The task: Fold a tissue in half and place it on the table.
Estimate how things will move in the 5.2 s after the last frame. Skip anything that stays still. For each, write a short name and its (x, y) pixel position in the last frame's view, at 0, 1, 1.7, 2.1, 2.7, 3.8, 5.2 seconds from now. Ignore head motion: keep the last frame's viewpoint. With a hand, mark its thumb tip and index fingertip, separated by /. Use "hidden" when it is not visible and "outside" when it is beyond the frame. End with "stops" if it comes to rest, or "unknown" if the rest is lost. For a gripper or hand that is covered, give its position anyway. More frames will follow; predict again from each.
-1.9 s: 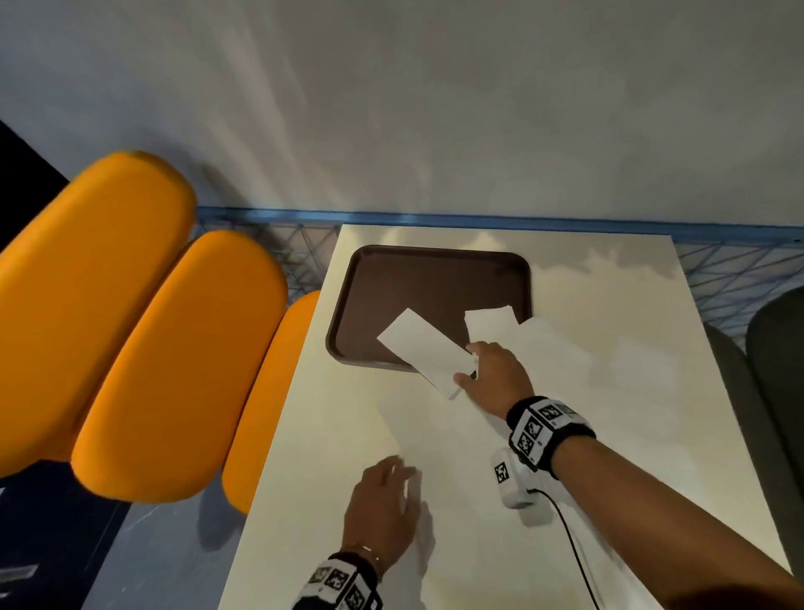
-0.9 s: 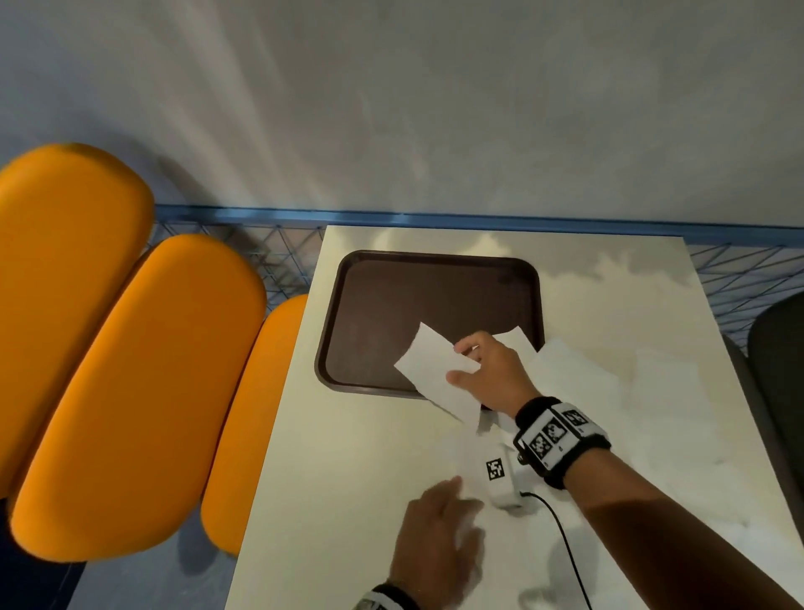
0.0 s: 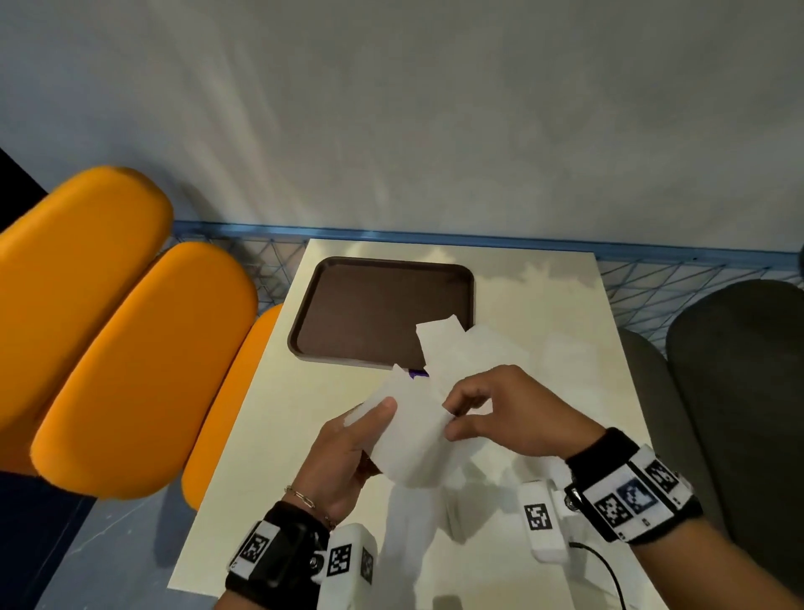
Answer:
white paper tissue: (408, 430) (444, 486) (377, 416) (351, 393) (368, 396) (335, 423) (323, 387)
left hand: (390, 400)/(405, 398) (444, 450)/(433, 444) (340, 388)/(343, 360) (317, 362)/(323, 325) (336, 354)/(347, 333) (298, 386)/(313, 392) (308, 386)/(296, 387)
right hand: (445, 436)/(449, 426) (483, 473)/(483, 446) (382, 376)/(383, 366) (359, 347)/(358, 324) (364, 347)/(366, 329) (355, 410)/(364, 385) (429, 336)/(453, 319)

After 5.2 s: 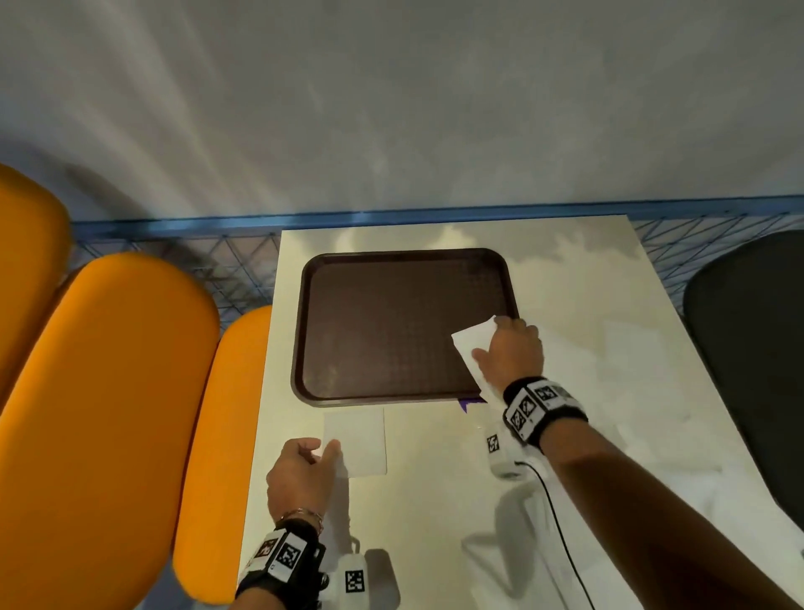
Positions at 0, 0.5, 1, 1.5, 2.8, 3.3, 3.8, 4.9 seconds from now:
white paper tissue: (480, 356) (483, 363) (597, 507) (593, 513) outside outside outside outside
left hand: (333, 440)/(317, 444) (358, 450)/(347, 452) (533, 447)/(526, 471) (560, 519)/(500, 484) outside outside outside/(594, 569) outside/(604, 551)
right hand: (476, 349)/(499, 323) (494, 329)/(493, 328) (577, 411)/(592, 403) (579, 489)/(594, 485) outside outside outside/(709, 578) outside

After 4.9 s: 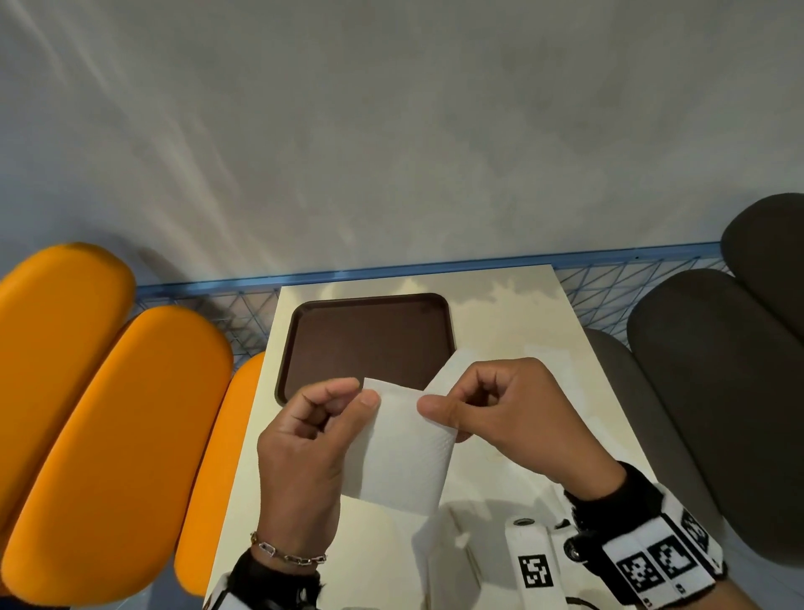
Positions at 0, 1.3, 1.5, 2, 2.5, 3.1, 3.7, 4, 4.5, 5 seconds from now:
white paper tissue: (400, 447) (429, 449) (428, 459) (391, 500) (314, 457) (318, 435) stops
white paper tissue: hidden hidden hidden hidden hidden hidden hidden hidden (448, 477) (473, 470)
left hand: (367, 408)/(357, 390) (381, 420)/(365, 404) (376, 438)/(360, 424) (348, 477)/(335, 465) (306, 471)/(307, 475) (307, 448)/(303, 447) (304, 446)/(297, 443) (317, 451)/(295, 438) (441, 502)/(413, 461) (439, 448)/(442, 453)
right hand: (427, 403)/(452, 417) (447, 438)/(448, 396) (458, 453)/(453, 412) (421, 523)/(412, 494) (337, 466)/(342, 457) (331, 449)/(343, 440) (379, 456)/(382, 434) (464, 460)/(446, 428) (455, 469)/(454, 461) (507, 477)/(501, 464)

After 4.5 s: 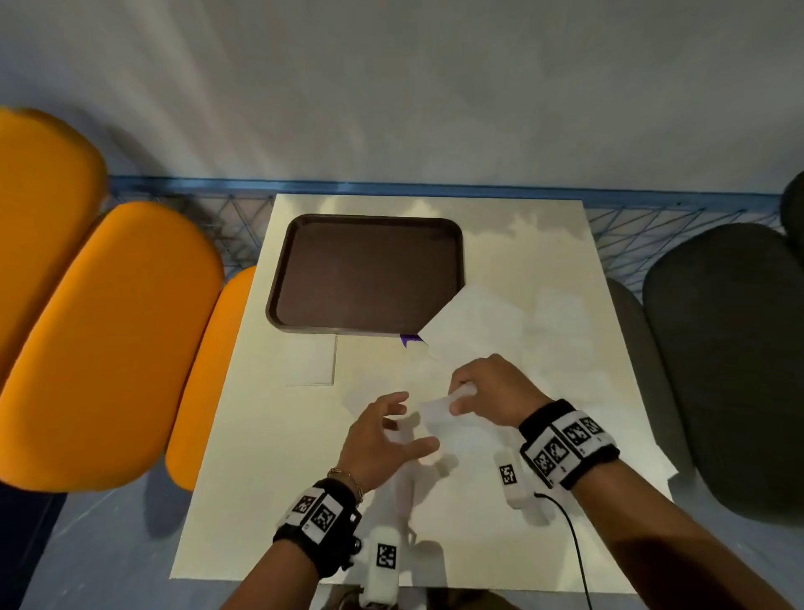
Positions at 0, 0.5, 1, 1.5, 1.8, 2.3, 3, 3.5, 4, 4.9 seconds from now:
white paper tissue: (446, 415) (481, 416) (521, 514) (510, 470) (503, 461) (505, 469) (514, 452) (509, 452) (500, 460) (469, 475)
left hand: (437, 440)/(410, 396) (447, 390)/(449, 395) (515, 490)/(507, 472) (497, 464)/(475, 443) (482, 441)/(473, 417) (471, 427)/(468, 410) (488, 425)/(476, 404) (477, 411)/(454, 377) (466, 413)/(463, 395) (421, 409)/(433, 415)
right hand: (454, 407)/(454, 400) (518, 428)/(512, 413) (556, 468)/(555, 501) (577, 515)/(563, 471) (542, 435)/(549, 443) (526, 430)/(538, 431) (524, 409)/(529, 410) (518, 408)/(523, 396) (511, 411)/(509, 394) (511, 430)/(522, 430)

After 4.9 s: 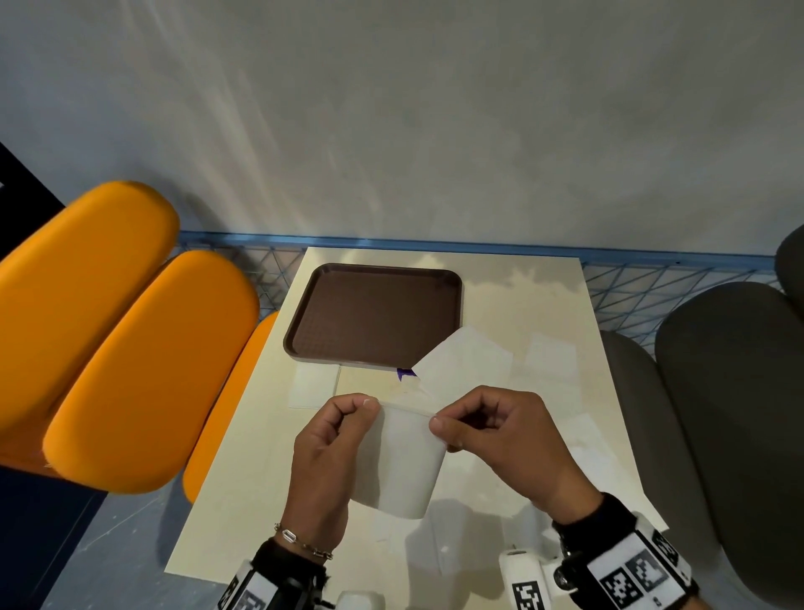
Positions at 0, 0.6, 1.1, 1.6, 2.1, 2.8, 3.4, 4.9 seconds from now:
white paper tissue: (400, 460) (405, 461) (405, 457) (410, 450) (391, 453) (316, 433) (307, 387) (312, 382)
left hand: (368, 404)/(377, 409) (389, 417)/(391, 422) (386, 412)/(389, 419) (389, 409)/(392, 417) (371, 416)/(373, 426) (296, 405)/(297, 416) (295, 392)/(294, 394) (334, 419)/(338, 411)
right hand: (437, 424)/(446, 425) (441, 421)/(450, 415) (450, 417)/(460, 407) (441, 413)/(454, 383) (418, 424)/(431, 392) (339, 453)/(345, 425) (325, 402)/(333, 394) (415, 440)/(438, 411)

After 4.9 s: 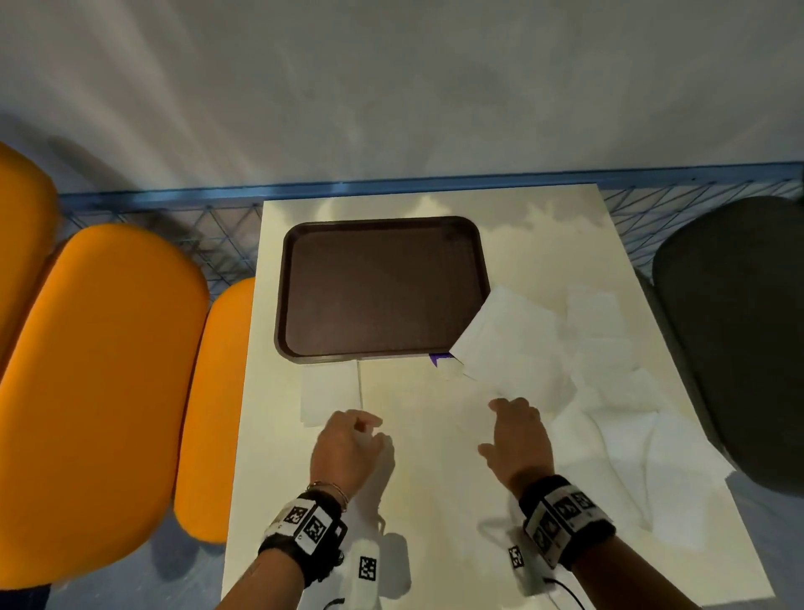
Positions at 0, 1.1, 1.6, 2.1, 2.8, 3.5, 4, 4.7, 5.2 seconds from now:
white paper tissue: hidden (483, 495) (539, 556) (520, 547) (451, 522) (461, 512) (469, 517) (471, 514) (378, 454)
left hand: (376, 433)/(378, 422) (470, 468)/(458, 456) (533, 515)/(516, 502) (503, 520)/(485, 509) (414, 484)/(410, 470) (418, 481)/(402, 438) (416, 468)/(426, 483) (423, 490)/(428, 499) (367, 477)/(359, 471)
right hand: (476, 436)/(493, 396) (513, 505)/(508, 490) (563, 526)/(556, 525) (582, 559)/(567, 518) (477, 485)/(478, 479) (484, 466)/(478, 452) (515, 452)/(511, 430) (506, 511)/(492, 453) (412, 476)/(412, 456)

